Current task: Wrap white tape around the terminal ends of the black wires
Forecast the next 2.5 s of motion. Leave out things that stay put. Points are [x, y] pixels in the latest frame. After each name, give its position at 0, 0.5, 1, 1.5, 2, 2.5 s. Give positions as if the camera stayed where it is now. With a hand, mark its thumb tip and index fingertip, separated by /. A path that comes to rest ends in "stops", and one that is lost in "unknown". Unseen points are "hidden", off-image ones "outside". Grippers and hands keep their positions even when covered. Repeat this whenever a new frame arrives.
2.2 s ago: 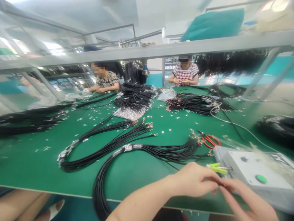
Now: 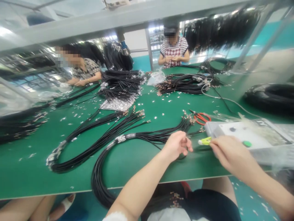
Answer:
black wire with metal terminal: [159, 148] [164, 149] [167, 149] [166, 150] [160, 151] [156, 150]
left hand: [192, 133]/[186, 140] [198, 136]/[195, 142] [201, 137]/[196, 144] [200, 137]/[197, 144] [197, 138]/[193, 144] [193, 136]/[188, 142]
right hand: [210, 143]/[208, 147] [211, 139]/[210, 143] [211, 138]/[211, 146] [209, 139]/[211, 144] [213, 125]/[208, 124] [207, 134]/[202, 131]

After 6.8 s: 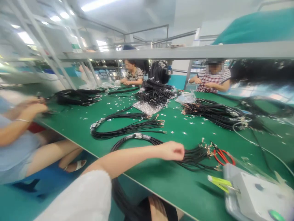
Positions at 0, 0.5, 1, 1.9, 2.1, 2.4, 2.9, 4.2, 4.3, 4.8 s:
bundle of black wires with white labels: [137, 136] [132, 136] [137, 131] [139, 129] [141, 129] [142, 129] [140, 132] stops
black wire with metal terminal: hidden hidden hidden hidden hidden hidden [217, 208] [206, 176] [207, 175] [201, 171]
left hand: [181, 161]/[182, 160] [121, 199]/[126, 197] [155, 176]/[153, 164] [184, 135]/[180, 130] [190, 149]/[188, 144] [196, 199]/[191, 199] [213, 204]/[211, 214] [211, 179]/[207, 185] [212, 180]/[205, 180] [202, 168]/[198, 174]

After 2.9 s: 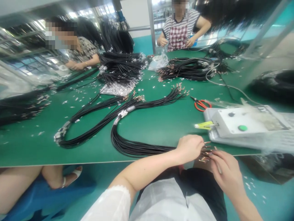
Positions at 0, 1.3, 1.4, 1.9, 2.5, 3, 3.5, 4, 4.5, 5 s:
black wire with metal terminal: [206, 143] [188, 122] [188, 121] [182, 119] [181, 136] [190, 125] [191, 124] [193, 122] [182, 137] [190, 122]
left hand: [203, 142]/[203, 148] [199, 126]/[196, 132] [200, 127]/[194, 129] [190, 121]/[188, 127] [192, 118]/[188, 125] [195, 123]/[191, 127] [198, 122]/[193, 128] [199, 122]/[193, 127] [193, 119]/[186, 125] [193, 118]/[187, 126]
right hand: [211, 159]/[208, 156] [200, 126]/[198, 129] [196, 126]/[195, 130] [190, 123]/[189, 131] [206, 128]/[200, 126] [210, 123]/[209, 131] [210, 123]/[209, 129] [207, 111]/[206, 111] [209, 111]/[207, 113] [194, 122]/[191, 127]

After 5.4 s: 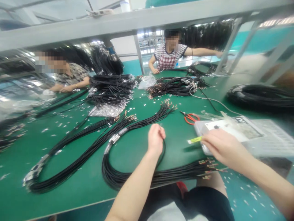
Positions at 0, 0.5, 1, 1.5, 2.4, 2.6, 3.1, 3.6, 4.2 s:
black wire with metal terminal: [162, 156] [154, 160] [164, 127] stops
black wire with metal terminal: hidden hidden [201, 160] [204, 164] [175, 153] [175, 154] [174, 153] [173, 155] [167, 157]
left hand: [162, 123]/[160, 131] [160, 133]/[163, 129] [192, 160]/[191, 164] [194, 166]/[193, 165] [186, 132]/[185, 135] [185, 132]/[184, 136] [181, 129]/[182, 133] [182, 131]/[183, 136] [183, 129]/[175, 134]
right hand: [203, 141]/[202, 146] [199, 177]/[191, 168] [197, 177]/[188, 167] [208, 184]/[201, 177] [187, 126]/[187, 125] [181, 124]/[183, 127] [181, 124]/[181, 124] [179, 124]/[184, 129] [177, 126]/[179, 131]

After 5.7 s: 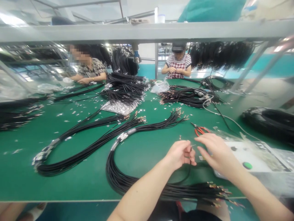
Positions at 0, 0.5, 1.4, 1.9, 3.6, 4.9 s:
yellow-green spring clip: [202, 158] [205, 157] [206, 159] [206, 159] [210, 159] [210, 159]
black wire with metal terminal: [187, 175] [192, 177] [196, 180] [197, 179] [167, 162] [183, 144]
left hand: [194, 139]/[188, 149] [193, 147]/[188, 153] [197, 156]/[196, 160] [199, 156]/[198, 162] [172, 136]/[171, 134] [197, 159]/[195, 160]
right hand: [201, 144]/[196, 142] [204, 148]/[203, 154] [215, 158]/[213, 164] [215, 156]/[214, 165] [216, 183]/[211, 185] [215, 176]/[211, 179]

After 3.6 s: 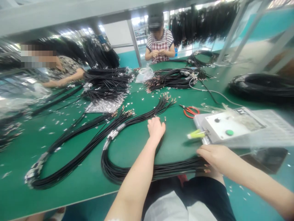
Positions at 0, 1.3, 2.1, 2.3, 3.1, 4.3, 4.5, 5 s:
black wire with metal terminal: [158, 146] [166, 127] stops
black wire with metal terminal: hidden [174, 152] [173, 153] [173, 155] [177, 152] [175, 156] [175, 155] [187, 139]
left hand: [162, 122]/[160, 120] [184, 137]/[182, 138] [180, 138]/[181, 142] [181, 139]/[181, 143] [183, 131]/[180, 138] [184, 137]/[185, 140] [184, 136]/[185, 139] [186, 135]/[186, 140]
right hand: [205, 153]/[200, 156] [202, 148]/[199, 151] [182, 140]/[184, 146] [182, 137]/[181, 135] [190, 132]/[190, 139] [198, 130]/[200, 139] [199, 133]/[197, 136] [203, 132]/[201, 139]

